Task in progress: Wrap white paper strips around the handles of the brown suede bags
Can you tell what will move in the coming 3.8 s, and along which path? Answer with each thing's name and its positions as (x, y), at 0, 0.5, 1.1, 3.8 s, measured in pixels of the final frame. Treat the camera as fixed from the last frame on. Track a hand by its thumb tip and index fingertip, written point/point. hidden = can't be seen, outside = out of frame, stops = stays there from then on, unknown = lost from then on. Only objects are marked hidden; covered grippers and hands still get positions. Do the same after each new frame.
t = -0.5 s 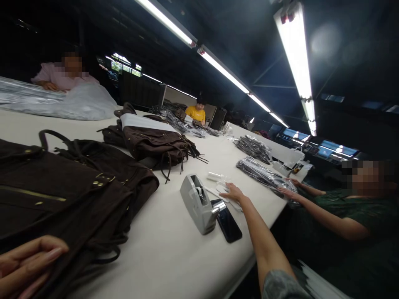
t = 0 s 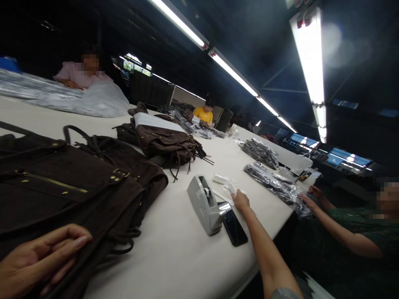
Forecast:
brown suede bag: (72, 195) (72, 195) (72, 195) outside
bunch of white paper strips: (229, 193) (238, 195) hidden (185, 221)
right hand: (234, 194)/(236, 195) (229, 184)/(235, 186) unknown

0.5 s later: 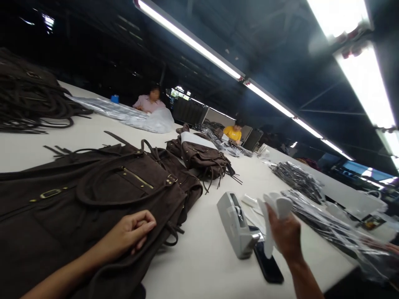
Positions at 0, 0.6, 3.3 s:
brown suede bag: (100, 208) (100, 208) (20, 196)
bunch of white paper strips: (273, 218) hidden (215, 233)
left hand: (158, 221)/(151, 230) (156, 228)/(150, 231) outside

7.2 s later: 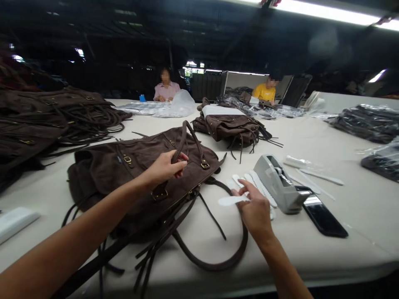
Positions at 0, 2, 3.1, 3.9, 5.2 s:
brown suede bag: (150, 179) (158, 166) (133, 176) (147, 175) (150, 164)
white paper strip: (233, 200) hidden (255, 182) (260, 185) (213, 161)
left hand: (189, 163)/(186, 160) (187, 178)/(192, 178) (182, 169)/(179, 164) (233, 272)/(234, 251) (239, 179)/(237, 193)

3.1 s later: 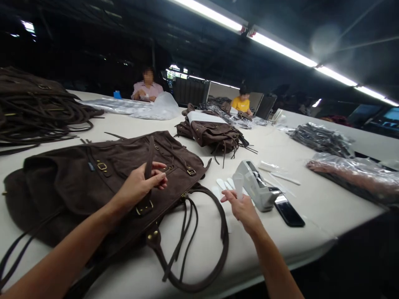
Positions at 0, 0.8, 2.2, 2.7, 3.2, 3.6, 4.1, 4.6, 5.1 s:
brown suede bag: (115, 183) (133, 182) (138, 170) (191, 147) (192, 151) (167, 154) (145, 161) (151, 161) (150, 162)
white paper strip: (239, 185) (244, 188) (203, 166) (224, 160) (235, 159) (234, 159) (241, 179) (233, 167) (226, 152)
left hand: (171, 175)/(167, 169) (223, 272)/(223, 252) (229, 182)/(226, 196) unknown
right hand: (223, 192)/(221, 200) (240, 196)/(245, 204) (208, 169)/(203, 175) (232, 161)/(214, 152) (233, 157)/(231, 160) (235, 155)/(231, 163) (234, 160)/(227, 165) (234, 156)/(232, 160) (229, 157)/(227, 161)

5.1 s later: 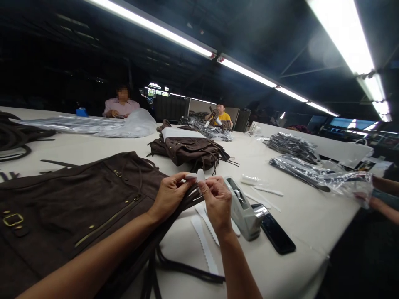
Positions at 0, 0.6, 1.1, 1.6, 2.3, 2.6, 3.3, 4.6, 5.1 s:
brown suede bag: (78, 212) (79, 208) (84, 208) (91, 200) (71, 213) (43, 230) (46, 224) (70, 214) (69, 214)
white paper strip: (198, 176) (197, 186) (200, 192) (200, 186) (197, 189) (198, 190) (193, 192) (196, 195) (212, 208)
left hand: (197, 181)/(197, 181) (196, 179)/(196, 180) (197, 185)/(201, 187) (198, 182)/(199, 185) (191, 190)/(200, 189) (193, 189)/(196, 195) (188, 189)/(190, 194) (196, 187)/(194, 194) (215, 228)/(210, 236)
right hand: (201, 183)/(201, 187) (199, 184)/(197, 191) (197, 185)/(198, 192) (197, 183)/(198, 182) (193, 185)/(197, 193) (194, 188)/(197, 193) (194, 189)/(194, 191) (197, 187)/(197, 200) (215, 214)/(212, 229)

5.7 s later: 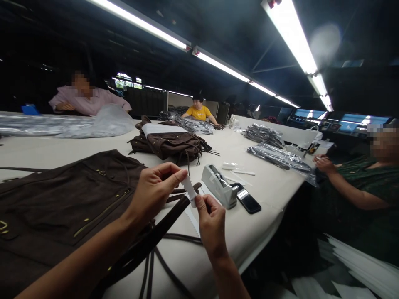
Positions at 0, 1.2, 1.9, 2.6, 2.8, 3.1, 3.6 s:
brown suede bag: (65, 203) (53, 219) (11, 241) (24, 217) (21, 220) (26, 222) outside
white paper strip: (190, 189) (204, 248) (168, 151) (142, 136) (121, 123) (111, 118) hidden
left hand: (188, 172)/(184, 180) (167, 258)/(168, 245) (111, 269)/(115, 226) outside outside outside outside
right hand: (199, 194)/(197, 208) (199, 277)/(197, 254) (155, 148)/(162, 148) (159, 166)/(162, 173) (139, 211)/(142, 186) (150, 180)/(144, 175) (119, 149)/(110, 133)

